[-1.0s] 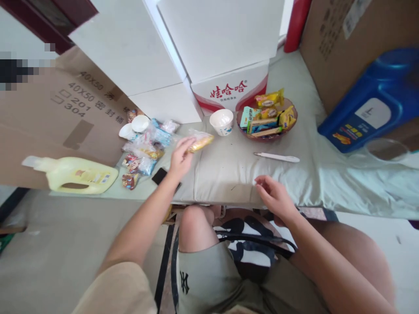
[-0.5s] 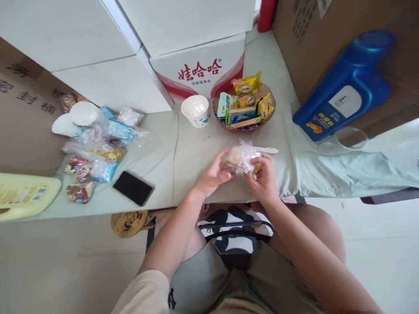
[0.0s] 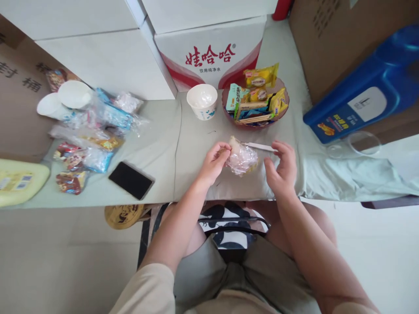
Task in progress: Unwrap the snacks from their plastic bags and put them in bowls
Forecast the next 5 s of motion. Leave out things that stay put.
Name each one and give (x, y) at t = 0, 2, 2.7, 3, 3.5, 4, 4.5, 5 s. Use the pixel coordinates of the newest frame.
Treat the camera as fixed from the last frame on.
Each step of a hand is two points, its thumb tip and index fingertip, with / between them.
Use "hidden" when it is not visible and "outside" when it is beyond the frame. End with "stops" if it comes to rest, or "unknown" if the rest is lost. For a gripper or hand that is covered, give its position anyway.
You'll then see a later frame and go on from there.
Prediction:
yellow snack packet: (240, 156) (219, 146) (214, 148) (235, 159) (235, 168) (232, 165) (232, 175) (235, 174)
clear plastic bag: (242, 158) (220, 146) (215, 149) (232, 158) (231, 164) (231, 164) (234, 178) (232, 184)
white utility knife: (261, 147) (260, 152) (262, 153) (266, 155) stops
left hand: (233, 150)/(230, 151) (225, 155)/(211, 135) (222, 153)/(206, 134) (221, 153)/(217, 151) (209, 152)/(206, 145) (213, 162)/(214, 161) (231, 205)/(235, 200) (230, 174)/(225, 177)
right hand: (264, 159)/(268, 143) (269, 159)/(265, 157) (270, 159)/(267, 151) (254, 168)/(252, 154) (255, 167)/(258, 168) (258, 169)/(255, 164) (261, 188)/(255, 179) (236, 188)/(235, 171)

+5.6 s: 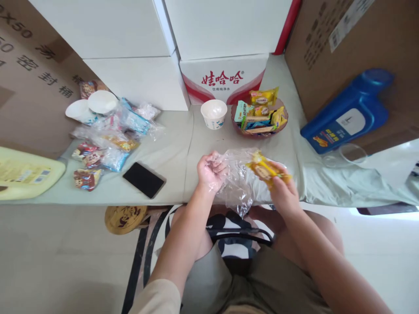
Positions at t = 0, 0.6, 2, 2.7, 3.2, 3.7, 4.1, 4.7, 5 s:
yellow snack packet: (264, 168) (260, 112) stops
clear plastic bag: (236, 179) (237, 183) (233, 177) (235, 173) (237, 173) (232, 199) (238, 191) (244, 173) (244, 189)
left hand: (216, 154)/(210, 162) (212, 148)/(211, 163) (212, 154)/(207, 157) (215, 162)/(209, 153) (218, 170)/(215, 171) (225, 164)/(220, 167) (221, 143)/(234, 152) (236, 161)/(236, 160) (232, 163)/(229, 180)
right hand: (271, 174)/(267, 163) (255, 166)/(251, 154) (262, 169)/(270, 153) (266, 169)/(263, 163) (261, 171)/(261, 160) (255, 198)/(258, 205) (242, 187)/(244, 192) (258, 164)/(253, 159) (276, 170)/(268, 189)

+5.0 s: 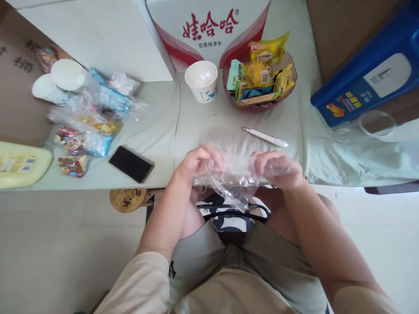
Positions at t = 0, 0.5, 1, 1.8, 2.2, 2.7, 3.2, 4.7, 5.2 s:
clear plastic bag: (232, 174) (236, 152) (233, 146) (236, 149) (248, 151) (197, 68) hidden hidden hidden
blue snack packet: (115, 99) (115, 99) (115, 99) (115, 99) (115, 99) (115, 99) hidden (125, 111) (169, 136)
clear plastic bag: (120, 102) (120, 102) (120, 102) (120, 102) (120, 102) (120, 102) hidden (129, 110) (173, 132)
left hand: (219, 144)/(217, 163) (216, 133)/(215, 138) (229, 153)/(226, 133) (208, 141)/(204, 145) (261, 157)/(251, 149) (198, 67)/(198, 62) unknown
right hand: (269, 151)/(261, 173) (251, 152)/(260, 134) (251, 146)/(254, 152) (251, 151)/(256, 146) (247, 157)/(251, 156) (248, 139)/(245, 143) (230, 138)/(228, 143) (211, 167)/(209, 172) (218, 163)/(213, 152)

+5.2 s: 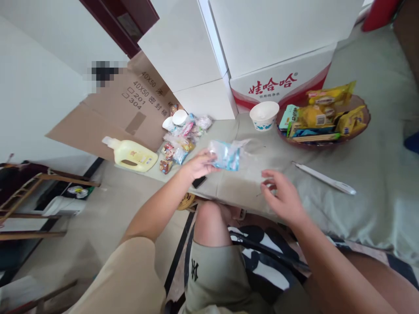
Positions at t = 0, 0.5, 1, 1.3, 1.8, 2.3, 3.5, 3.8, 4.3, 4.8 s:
white utility knife: (326, 180) (326, 180) (326, 180) (326, 180) (326, 180) (326, 180) (322, 166) (295, 168) (327, 164) (327, 164)
blue snack packet: (225, 156) (275, 164) (281, 169) (278, 170) (287, 175) (291, 183) (269, 150) (263, 143) (275, 163) (284, 172)
clear plastic bag: (229, 154) (273, 162) (282, 166) (279, 167) (288, 172) (292, 178) (274, 150) (266, 142) (278, 161) (282, 171)
left hand: (220, 155)/(219, 153) (272, 163)/(268, 154) (277, 169)/(279, 161) (272, 163)/(272, 160) (278, 177)/(286, 176) (286, 177)/(284, 168) (276, 159)/(261, 144) (269, 152)/(253, 141) (263, 155)/(263, 158) (265, 158)/(265, 150)
right hand: (260, 186)/(257, 175) (272, 180)/(271, 183) (275, 175)/(283, 159) (284, 194)/(283, 171) (286, 172)/(287, 174) (289, 175)/(291, 167) (317, 168)/(311, 167) (296, 171)/(292, 175) (303, 175)/(301, 159) (321, 176)/(316, 170)

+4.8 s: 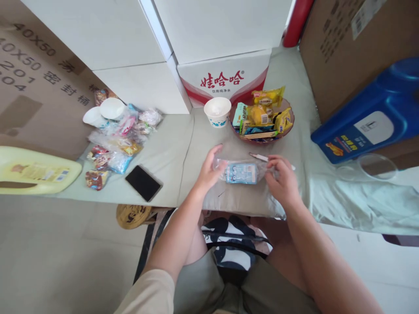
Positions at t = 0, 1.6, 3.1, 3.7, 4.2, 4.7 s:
blue snack packet: (241, 173) (253, 176) hidden (279, 113) stops
clear plastic bag: (240, 171) (229, 175) (223, 169) (213, 182) (236, 169) (237, 174)
left hand: (224, 160)/(222, 151) (240, 164)/(235, 165) (208, 153)/(203, 159) (195, 154)/(196, 170) (222, 157)/(210, 146) (206, 158)/(197, 141)
right hand: (269, 172)/(265, 167) (256, 172)/(246, 168) unknown

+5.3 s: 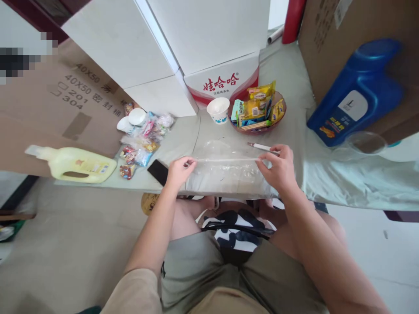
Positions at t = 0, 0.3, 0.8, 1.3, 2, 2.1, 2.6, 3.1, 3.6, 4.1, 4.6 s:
clear plastic bag: (227, 167) (229, 178) (236, 168) (234, 159) (235, 159) (234, 158) (229, 165) (241, 152) (231, 154) (232, 152) (237, 155)
left hand: (197, 165)/(194, 163) (193, 156)/(187, 161) (217, 124)/(227, 133) (223, 154)/(221, 152) (222, 142)/(229, 156) (225, 147)/(227, 154) (217, 143)/(219, 155) (227, 161)/(225, 157) (222, 150)/(223, 152) (225, 155)/(219, 149) (227, 157)/(228, 152)
right hand: (258, 159)/(258, 162) (260, 173)/(257, 182) (241, 174)/(240, 176) (248, 154)/(243, 148) (249, 157)/(245, 161) (250, 158)/(242, 162) (253, 168)/(243, 168) (267, 144)/(258, 142) (240, 165)/(241, 166) (242, 162)/(244, 161) (241, 152)/(245, 159)

